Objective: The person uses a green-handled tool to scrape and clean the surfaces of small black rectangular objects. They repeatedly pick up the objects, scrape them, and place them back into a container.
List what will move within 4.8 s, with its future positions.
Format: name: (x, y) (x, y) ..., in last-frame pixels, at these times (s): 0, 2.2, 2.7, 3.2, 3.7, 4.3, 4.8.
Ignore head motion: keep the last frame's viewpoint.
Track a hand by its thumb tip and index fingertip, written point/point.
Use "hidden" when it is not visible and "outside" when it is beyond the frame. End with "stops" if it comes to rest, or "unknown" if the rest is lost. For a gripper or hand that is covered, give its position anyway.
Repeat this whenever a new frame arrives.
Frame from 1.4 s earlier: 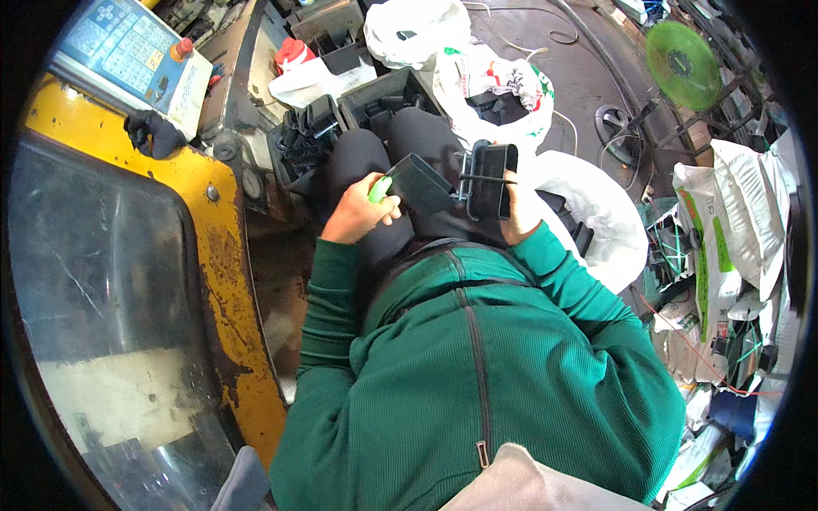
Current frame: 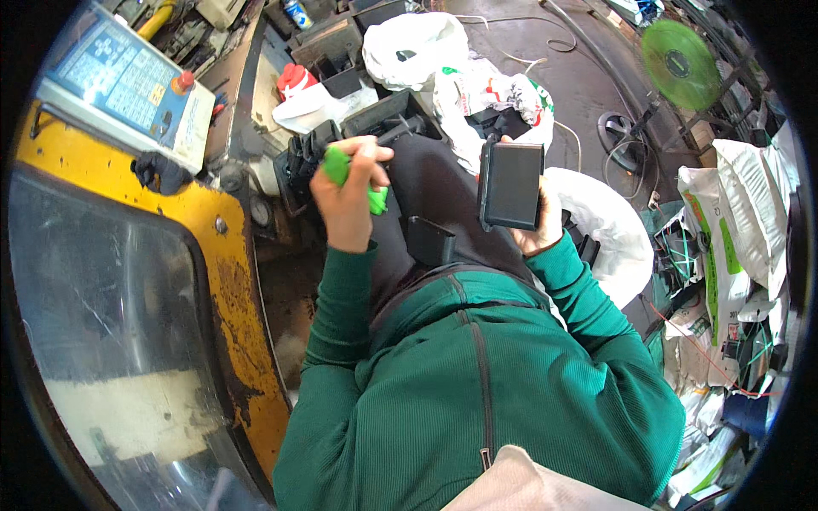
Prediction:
green-handled knife: (354, 180) (397, 219) (405, 227) (421, 218) (448, 237) (417, 209) (364, 149)
black flanged plastic case: (511, 185) (529, 233) hidden hidden hidden hidden hidden
black rectangular plastic sleeve: (429, 241) (430, 244) (432, 248) (457, 230) (454, 206) (453, 205) (473, 161)
left hand: (368, 148)/(366, 145) (412, 226)/(402, 207) (410, 245)/(412, 219) (438, 232)/(428, 209) (464, 239)/(450, 227) (438, 205)/(424, 207) (378, 144)/(369, 154)
right hand: (532, 175)/(503, 152) (543, 232)/(536, 216) (516, 246)/(510, 223) (458, 244)/(456, 199) (457, 231)/(455, 188) (460, 229)/(454, 190) (480, 181)/(481, 153)

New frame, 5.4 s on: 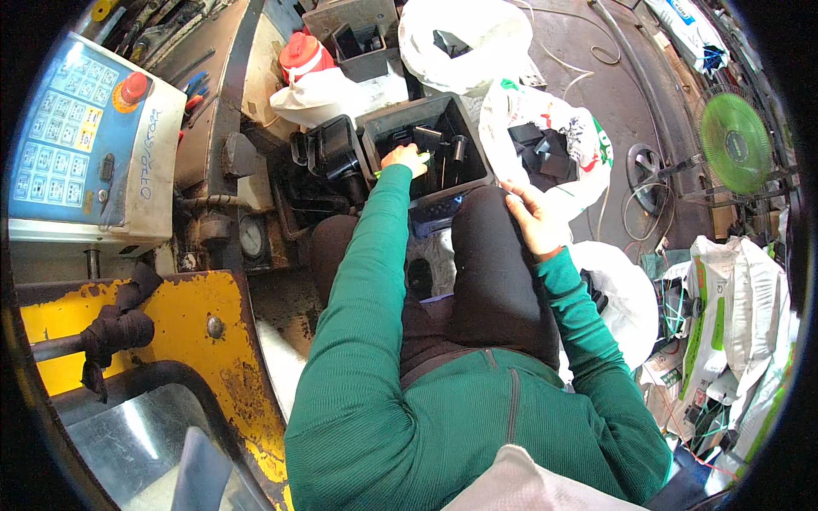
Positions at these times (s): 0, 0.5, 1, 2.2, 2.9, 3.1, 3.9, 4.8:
green-handled knife: (401, 162) (402, 120) (424, 203) (99, 241) (482, 292) (463, 297) (487, 75) (461, 280)
black flanged plastic case: (427, 143) (431, 159) (500, 241) (570, 272) (570, 294) (576, 270) (546, 248) (528, 237)
yellow sliding machine door with window: (147, 441) (147, 441) (147, 441) (99, 442) (238, 496) stops
thin black plastic sprue: hidden hidden hidden (531, 273) (538, 292) (528, 275) hidden hidden
left hand: (424, 167)/(413, 154) (428, 143)/(420, 134) (450, 244)/(450, 210) (49, 315)/(39, 272) (504, 302)/(503, 278) (482, 294)/(475, 290) (510, 108)/(500, 78) (483, 292)/(476, 265)
right hand: (508, 199)/(507, 181) (522, 141)/(506, 133) (515, 209)/(482, 199) (602, 255)/(557, 243) (608, 282)/(569, 251) (584, 264)/(565, 234) (578, 217)/(526, 213) (543, 234)/(521, 225)

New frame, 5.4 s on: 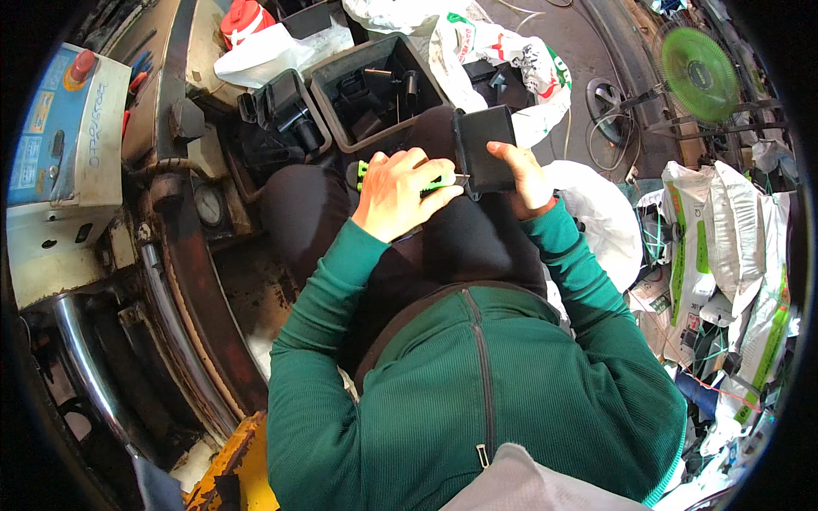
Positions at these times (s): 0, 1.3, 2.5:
green-handled knife: (406, 179) (346, 111) (401, 119)
black flanged plastic case: (484, 149) (593, 207) hidden
left hand: (454, 193)/(447, 175) (390, 100)/(373, 95) (433, 132)/(412, 112)
right hand: (495, 146)/(482, 144) (592, 210)/(590, 203) (479, 164)/(475, 122)

